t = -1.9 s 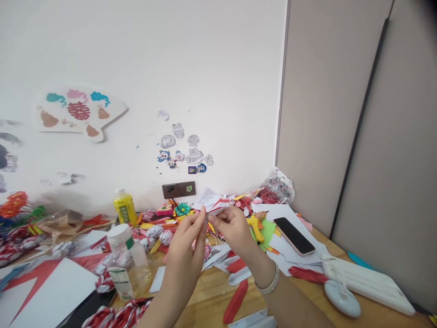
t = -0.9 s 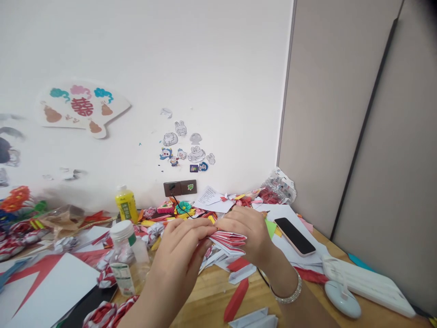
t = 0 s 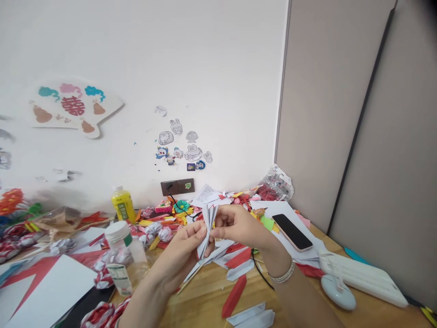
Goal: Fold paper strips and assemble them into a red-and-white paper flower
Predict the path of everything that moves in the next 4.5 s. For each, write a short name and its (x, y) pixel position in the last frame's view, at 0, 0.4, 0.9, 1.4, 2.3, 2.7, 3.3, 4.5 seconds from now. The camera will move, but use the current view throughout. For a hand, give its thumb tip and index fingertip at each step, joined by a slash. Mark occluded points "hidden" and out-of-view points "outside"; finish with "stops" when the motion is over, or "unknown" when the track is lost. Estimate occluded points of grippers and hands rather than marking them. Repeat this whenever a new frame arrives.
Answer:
red-and-white folded paper strip bundle: (208, 228) (208, 225) (208, 216) (210, 219) (210, 220) (212, 233) (214, 215) (212, 223)
left hand: (210, 225)/(209, 241) (209, 221)/(213, 237) (204, 224)/(210, 229) (205, 223)/(204, 244) (205, 221)/(211, 243) (204, 234)/(202, 265) (214, 225)/(216, 239) (209, 224)/(210, 248)
right hand: (207, 240)/(213, 231) (207, 230)/(210, 223) (206, 225)/(208, 219) (208, 233)/(207, 223) (211, 226)/(210, 223) (213, 243)/(213, 235) (207, 224)/(212, 222) (214, 229)/(223, 235)

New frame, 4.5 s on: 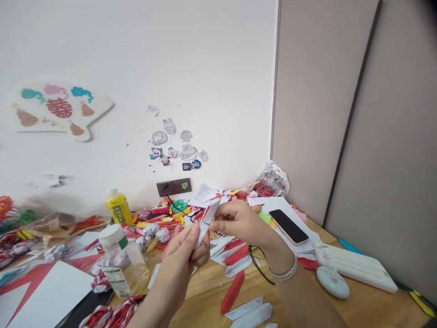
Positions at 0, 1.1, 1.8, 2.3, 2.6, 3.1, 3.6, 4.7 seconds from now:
red-and-white folded paper strip bundle: (206, 222) (206, 223) (203, 223) (202, 215) (205, 221) (203, 214) (204, 223) (204, 214)
left hand: (202, 224)/(205, 247) (205, 234)/(197, 261) (202, 230)/(199, 257) (205, 224)/(206, 239) (203, 231)/(200, 257) (205, 220)/(205, 237) (207, 230)/(206, 250) (205, 218)/(209, 237)
right hand: (207, 228)/(217, 234) (208, 230)/(209, 229) (208, 230)/(209, 233) (204, 220)/(203, 225) (207, 226)/(207, 229) (202, 218)/(206, 224) (204, 224)/(203, 228) (202, 214)/(204, 220)

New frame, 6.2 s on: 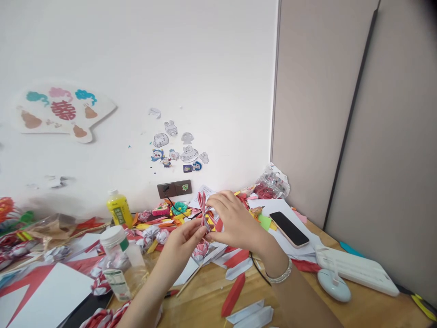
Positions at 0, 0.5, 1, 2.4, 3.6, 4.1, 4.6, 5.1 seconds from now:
red-and-white folded paper strip bundle: (203, 215) (207, 220) (204, 226) (201, 222) (203, 224) (205, 229) (204, 227) (204, 225)
left hand: (210, 226)/(213, 227) (208, 229)/(212, 240) (198, 231)/(201, 203) (197, 226)/(200, 222) (198, 229)/(200, 227) (198, 234)/(201, 228) (193, 235)/(198, 227) (188, 236)/(196, 227)
right hand: (208, 233)/(206, 208) (214, 228)/(206, 214) (212, 222)/(207, 227) (206, 221)/(200, 222) (202, 225)/(202, 225) (208, 232)/(208, 231) (212, 229)/(208, 224) (215, 223)/(207, 224)

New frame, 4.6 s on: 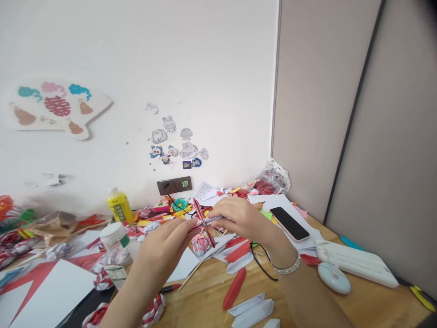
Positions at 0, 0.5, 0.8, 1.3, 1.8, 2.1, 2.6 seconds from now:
red-and-white folded paper strip bundle: (204, 223) (204, 221) (201, 218) (203, 220) (206, 210) (205, 222) (200, 220)
left hand: (193, 231)/(199, 223) (188, 232)/(196, 223) (190, 229)/(190, 219) (183, 229)/(186, 227) (198, 213)/(202, 238) (197, 213)/(200, 216) (202, 216)/(199, 220)
right hand: (212, 225)/(208, 220) (215, 219)/(207, 220) (214, 221)/(211, 214) (218, 214)/(214, 217) (218, 204)/(213, 200) (214, 210)/(212, 214) (203, 222)/(202, 219)

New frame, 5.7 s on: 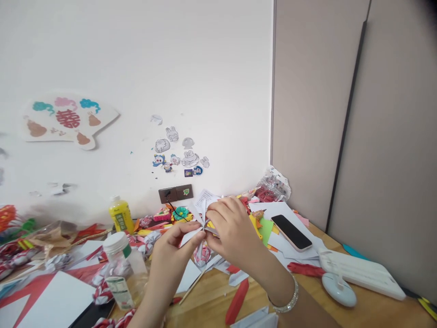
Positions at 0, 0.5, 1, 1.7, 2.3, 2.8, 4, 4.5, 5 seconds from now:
red-and-white folded paper strip bundle: (204, 227) (202, 232) (205, 233) (205, 233) (208, 228) (214, 217) (198, 226) (197, 226) (197, 229)
left hand: (203, 232)/(199, 230) (194, 235)/(200, 225) (195, 235)/(203, 239) (190, 242)/(203, 237) (192, 240)/(195, 233) (174, 229)/(178, 212) (199, 230)/(198, 223) (193, 223)/(184, 218) (195, 234)/(198, 228)
right hand: (209, 228)/(208, 225) (208, 225)/(211, 233) (211, 227)/(214, 236) (213, 231)/(213, 240) (218, 224)/(216, 228) (225, 220)/(220, 220) (203, 229)/(198, 224) (205, 223)/(203, 215) (201, 230)/(198, 227)

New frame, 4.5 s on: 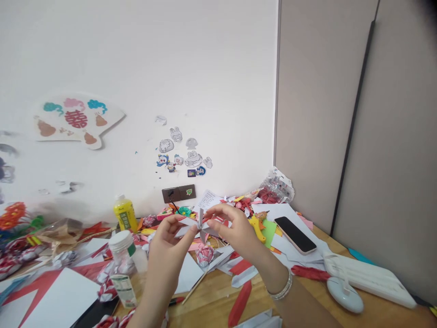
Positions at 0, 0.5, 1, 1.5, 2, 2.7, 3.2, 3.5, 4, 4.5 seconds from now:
red-and-white folded paper strip bundle: (201, 226) (201, 229) (206, 221) (204, 228) (206, 235) (205, 236) (209, 246) (208, 249) (211, 248) (212, 249)
left hand: (197, 222)/(188, 217) (199, 234)/(202, 227) (199, 226)/(192, 208) (198, 233)/(203, 226) (206, 234)/(199, 236) (204, 238)/(204, 235) (207, 241)/(204, 243) (208, 239)/(198, 244) (209, 239)/(207, 247) (212, 241)/(210, 250)
right hand: (209, 223)/(207, 215) (205, 229)/(202, 226) (214, 218)/(213, 206) (206, 228)/(206, 222) (203, 231)/(203, 227) (206, 233)/(207, 231) (210, 238)/(211, 239) (210, 238)/(213, 240) (214, 239)/(211, 239) (220, 239)/(216, 241)

